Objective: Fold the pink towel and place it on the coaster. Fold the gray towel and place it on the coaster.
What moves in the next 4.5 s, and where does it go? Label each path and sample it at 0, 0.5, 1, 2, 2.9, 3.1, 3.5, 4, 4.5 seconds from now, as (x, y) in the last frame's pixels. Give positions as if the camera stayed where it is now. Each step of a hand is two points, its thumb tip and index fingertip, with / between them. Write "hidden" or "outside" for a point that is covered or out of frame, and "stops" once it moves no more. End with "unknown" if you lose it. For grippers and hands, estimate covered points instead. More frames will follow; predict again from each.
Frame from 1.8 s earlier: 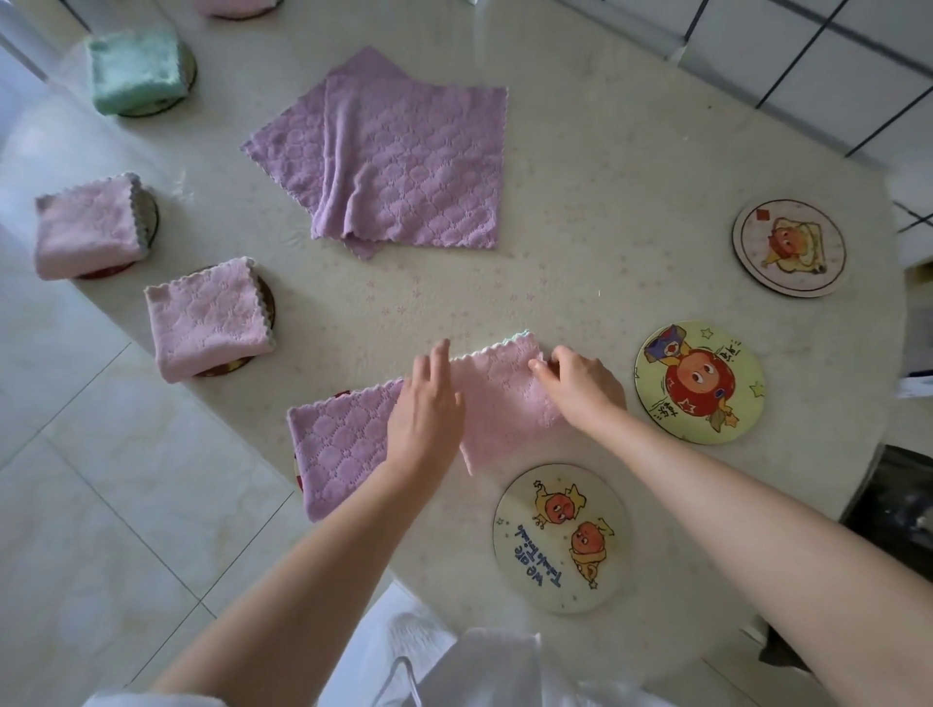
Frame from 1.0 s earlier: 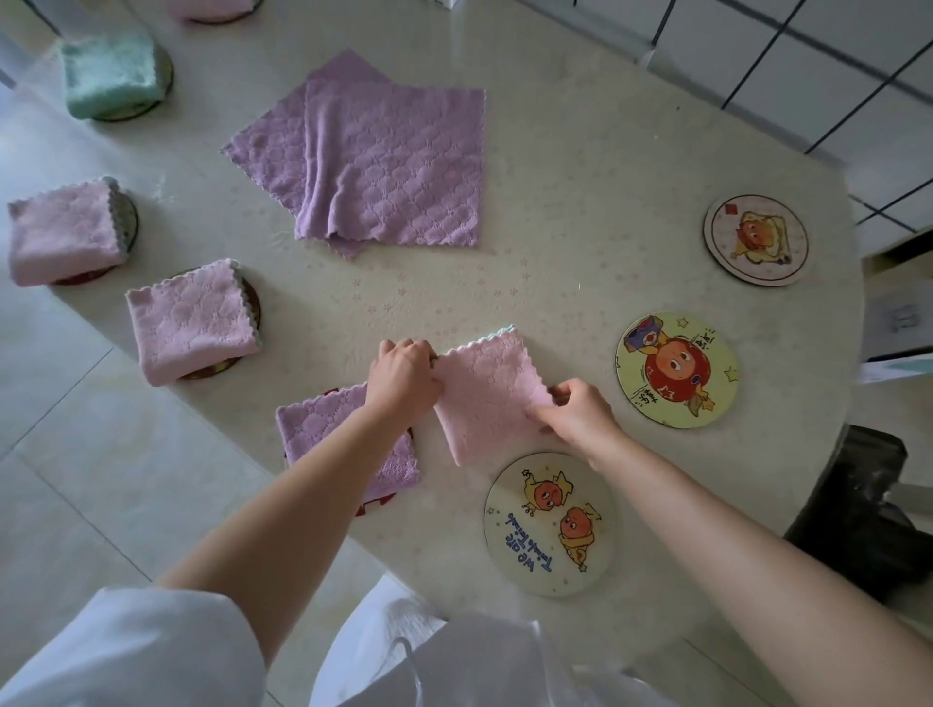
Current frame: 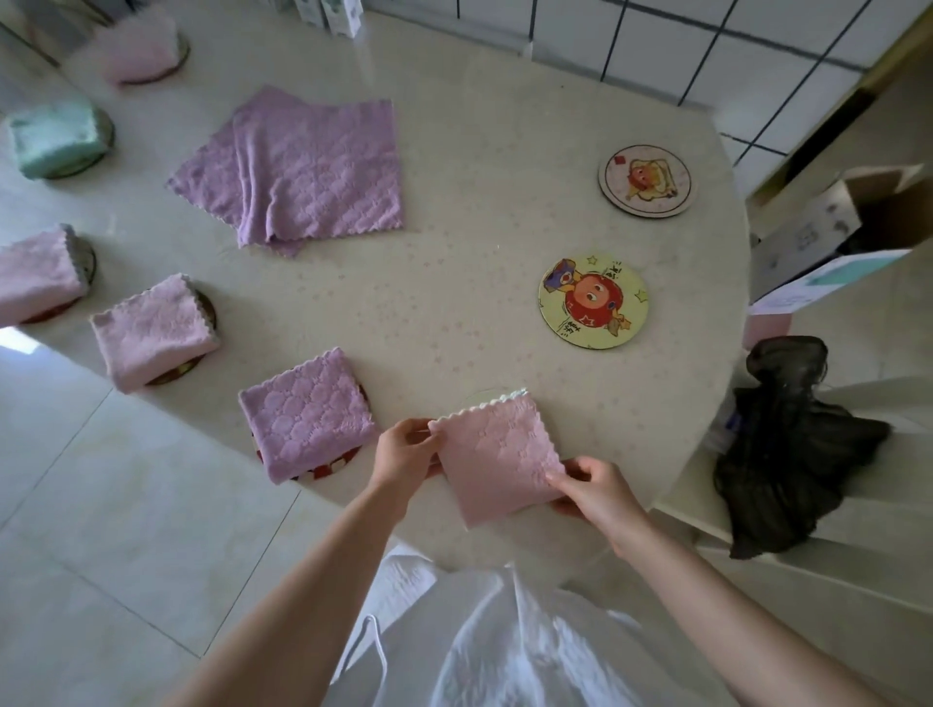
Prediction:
gray and purple two-sided towel: (321, 172) (321, 172) (321, 172) (312, 160) (344, 50) (421, 107) (492, 266) (516, 328) (497, 302)
left hand: (441, 433)/(442, 430) (423, 426)/(423, 408) (350, 303)/(358, 290) (314, 236)/(312, 221) (233, 76)/(249, 63) (300, 141)/(320, 128) (413, 332)/(431, 328) (440, 417)/(451, 397) (401, 317)/(405, 312)
right hand: (547, 479)/(549, 481) (560, 457)/(572, 433) (466, 287)/(461, 270) (381, 195)/(380, 192) outside (516, 75)/(497, 58) (617, 294)/(599, 279) (641, 364)/(626, 353) (585, 235)/(575, 236)

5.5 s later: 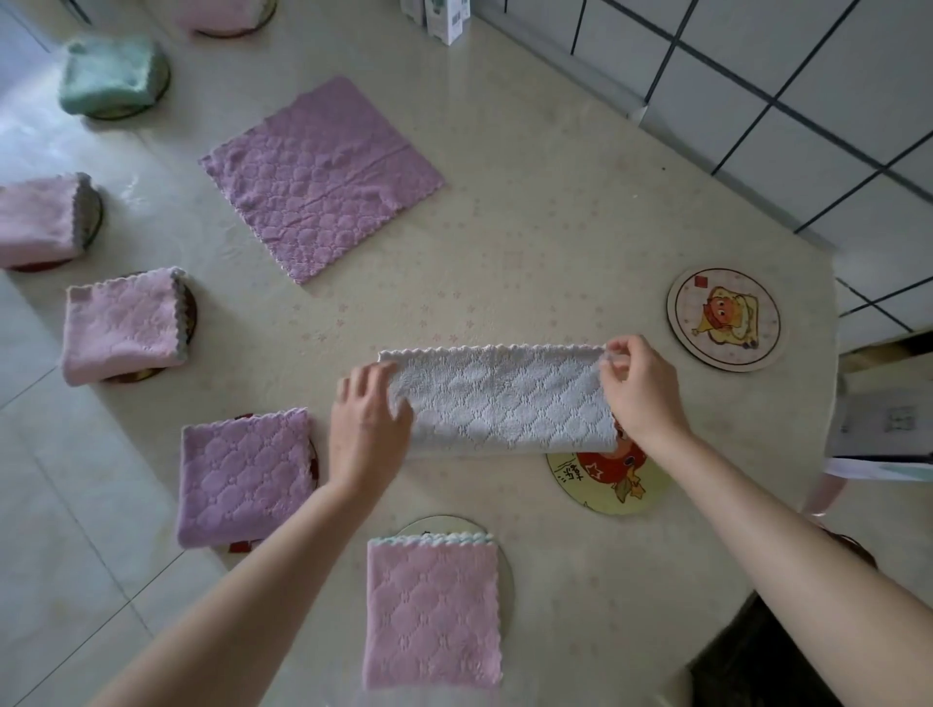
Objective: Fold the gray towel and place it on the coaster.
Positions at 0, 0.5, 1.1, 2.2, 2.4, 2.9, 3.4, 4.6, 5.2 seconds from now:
gray and purple two-sided towel: (500, 398) (493, 397) (494, 398) (457, 468) (456, 467) (439, 419) (440, 415) (442, 414) (522, 427)
left hand: (404, 397)/(395, 364) (467, 503)/(462, 445) (439, 505)/(404, 445) (426, 544)/(454, 513) (430, 544)/(454, 507) (406, 429)/(415, 451) (402, 418)/(403, 442) (403, 397)/(388, 373) (499, 397)/(499, 396)
right hand: (604, 361)/(610, 349) (579, 481)/(551, 443) (616, 483)/(581, 450) (561, 497)/(491, 476) (558, 493)/(501, 477) (484, 427)/(501, 439) (473, 388)/(490, 390) (479, 436)/(506, 404) (566, 460)/(567, 450)

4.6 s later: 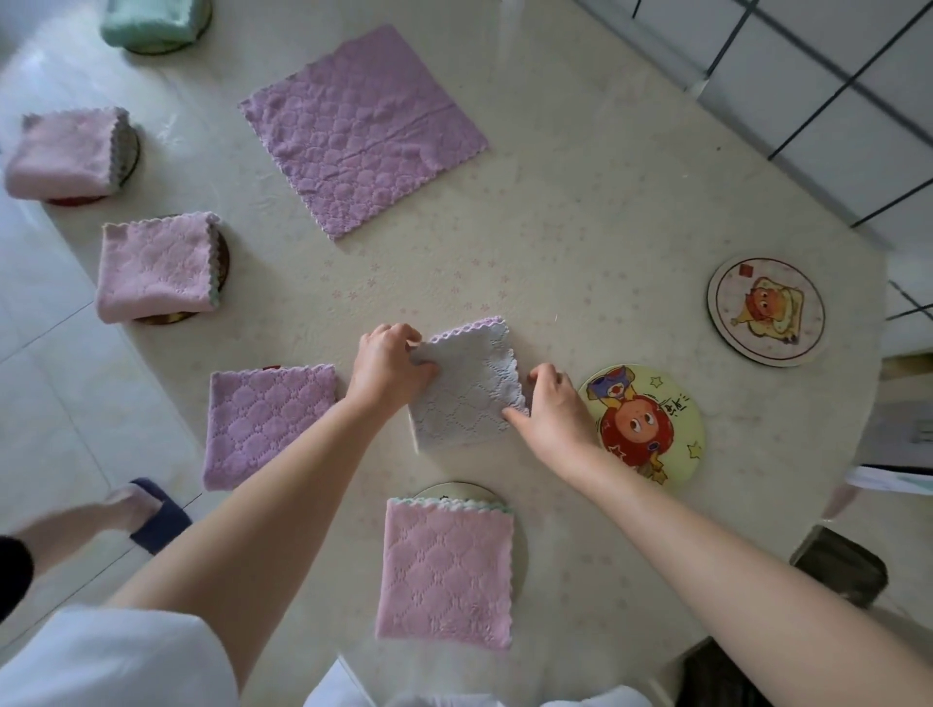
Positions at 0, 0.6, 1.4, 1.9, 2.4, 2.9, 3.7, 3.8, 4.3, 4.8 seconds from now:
gray and purple two-sided towel: (465, 383) (550, 402) (625, 431) (623, 435) (649, 429) stops
gray and purple two-sided towel: (363, 130) (363, 130) (363, 130) (363, 130) (363, 130) (358, 117) (414, 114) (441, 145) (476, 319) (456, 356)
left hand: (430, 361)/(416, 336) (534, 367)/(533, 367) (599, 380)/(588, 372) (546, 353)/(538, 345) (383, 260)/(398, 242) (331, 240)/(341, 228) (348, 176)/(343, 176) (358, 209)/(360, 211) (367, 389)/(380, 393) (341, 420)/(343, 416)
right hand: (504, 407)/(534, 378) (595, 437)/(596, 427) (690, 463)/(701, 470) (677, 408)/(684, 385) (545, 237)/(532, 225) (469, 149)/(455, 145) (533, 145)/(516, 132) (547, 183)/(534, 174) (587, 401)/(582, 397) (597, 420)/(583, 413)

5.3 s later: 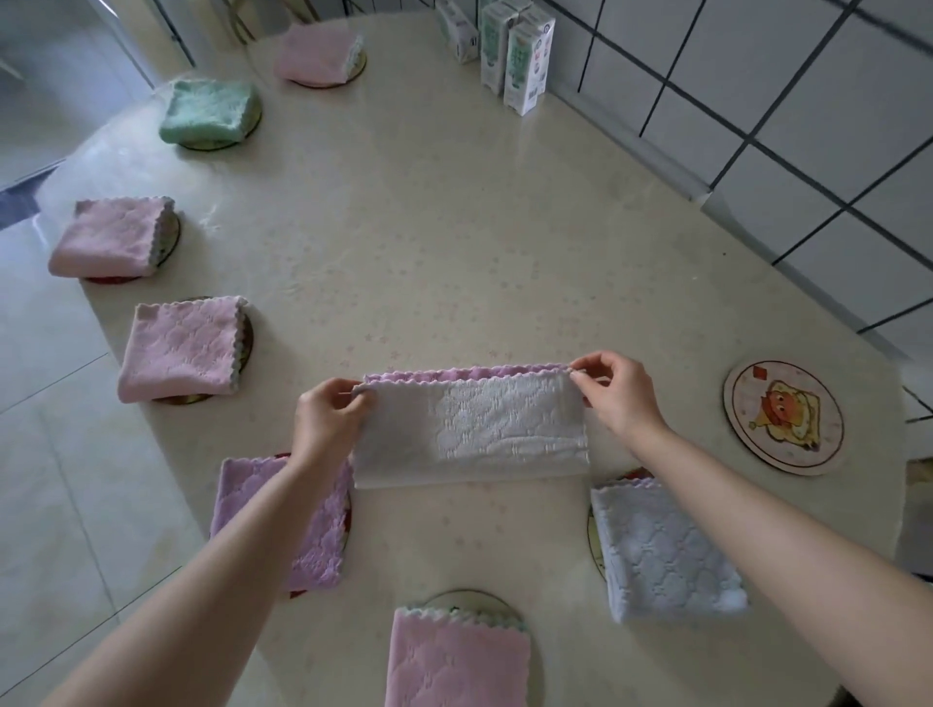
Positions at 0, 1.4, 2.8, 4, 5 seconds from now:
gray and purple two-sided towel: (471, 427) (471, 423) (475, 471) (461, 446) (463, 442)
left hand: (369, 389)/(369, 389) (448, 524)/(451, 468) (465, 541)/(486, 503) (435, 455)/(438, 462) (455, 478)/(451, 426)
right hand: (573, 372)/(572, 371) (561, 502)/(529, 472) (525, 528)/(499, 506) (507, 433)/(525, 443) (483, 456)/(478, 412)

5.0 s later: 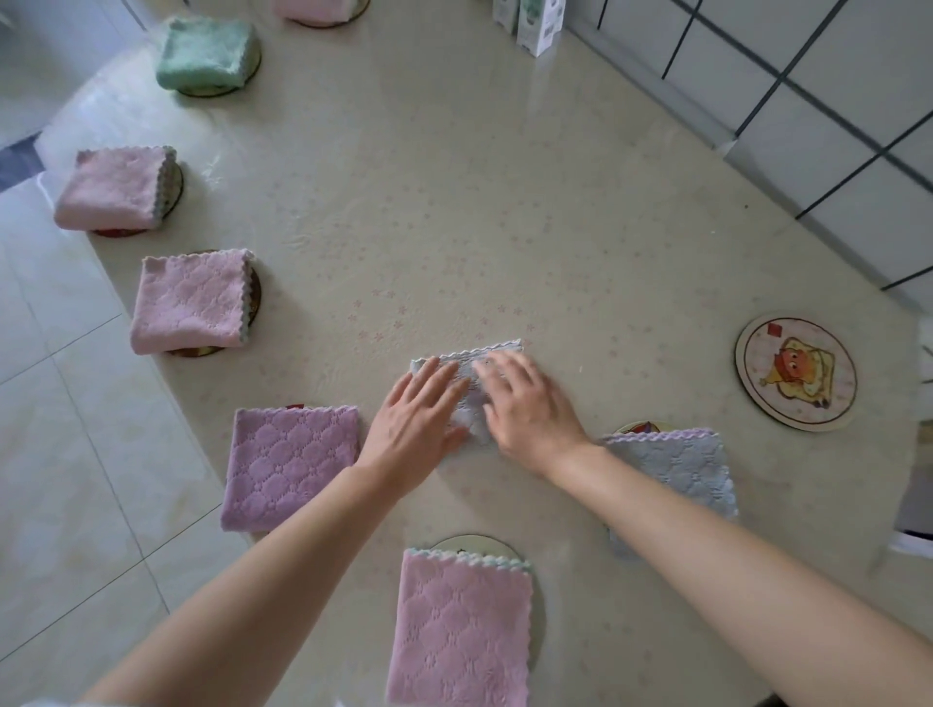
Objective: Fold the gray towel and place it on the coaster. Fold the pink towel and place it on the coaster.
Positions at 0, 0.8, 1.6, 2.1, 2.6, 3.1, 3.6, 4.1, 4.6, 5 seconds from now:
gray and purple two-sided towel: (675, 478) (675, 478) (675, 478) (675, 478) (675, 478) (675, 478) (675, 478) (675, 478) (663, 491) (657, 489)
gray and purple two-sided towel: (471, 395) (479, 408) (610, 402) (806, 382) (805, 381) (799, 373) (806, 371) stops
left hand: (463, 431)/(459, 380) (433, 389)/(427, 354) (579, 376)/(582, 367) (773, 333)/(775, 335) (761, 335)/(758, 332) (748, 342)/(743, 340) (715, 368)/(720, 361) (616, 527)/(602, 489) (631, 545)/(623, 552) (652, 565)/(644, 576)
right hand: (491, 409)/(486, 366) (531, 431)/(540, 400) (661, 448)/(664, 442) (868, 409)/(863, 397) (871, 392)/(876, 385) (870, 374)/(868, 364) (897, 419)/(891, 409) (759, 507)/(762, 499) (711, 486)/(712, 488) (709, 475)/(709, 458)

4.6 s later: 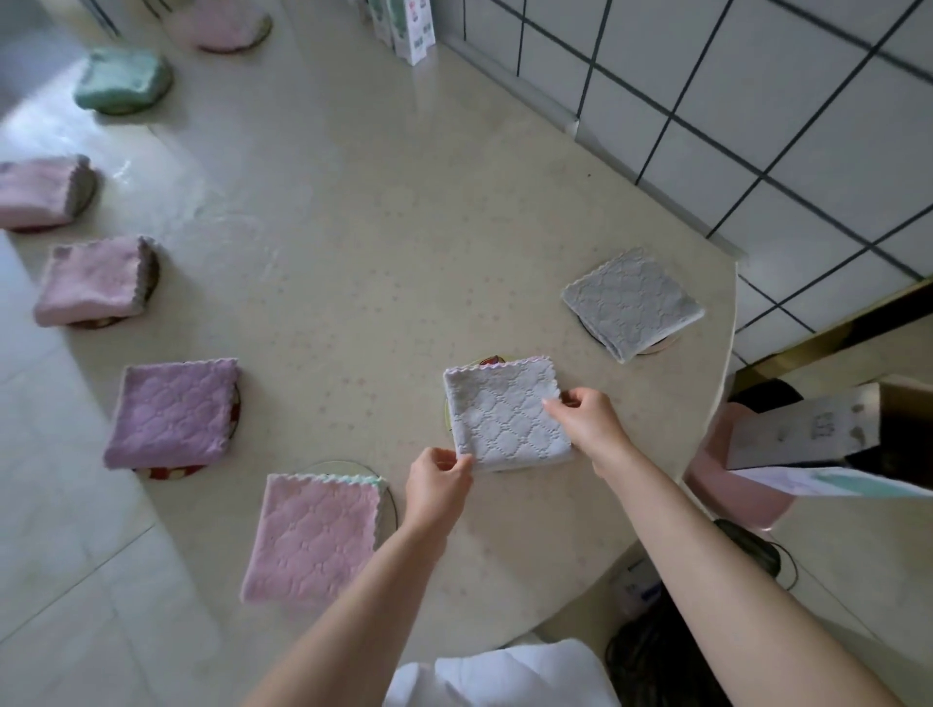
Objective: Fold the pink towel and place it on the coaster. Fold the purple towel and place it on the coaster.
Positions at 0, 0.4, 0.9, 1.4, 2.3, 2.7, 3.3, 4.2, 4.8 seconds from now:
folded pink towel: (312, 539) (312, 539) (312, 539) (335, 532) (339, 531) (342, 528) (334, 526) (347, 537) (347, 537)
left hand: (471, 457)/(465, 464) (491, 474)/(478, 480) (438, 485)/(438, 480) (272, 547)/(265, 524) (266, 521)/(273, 509) (281, 502)/(294, 491) (274, 536)/(307, 514) (145, 449)/(160, 427) (127, 431)/(111, 435)
right hand: (541, 402)/(547, 406) (541, 394)/(546, 381) (523, 416)/(518, 396) (369, 534)/(386, 517) (352, 568)/(358, 564) (357, 567)/(363, 562) (316, 576)/(355, 536) (224, 500)/(249, 467) (215, 415)/(238, 419)

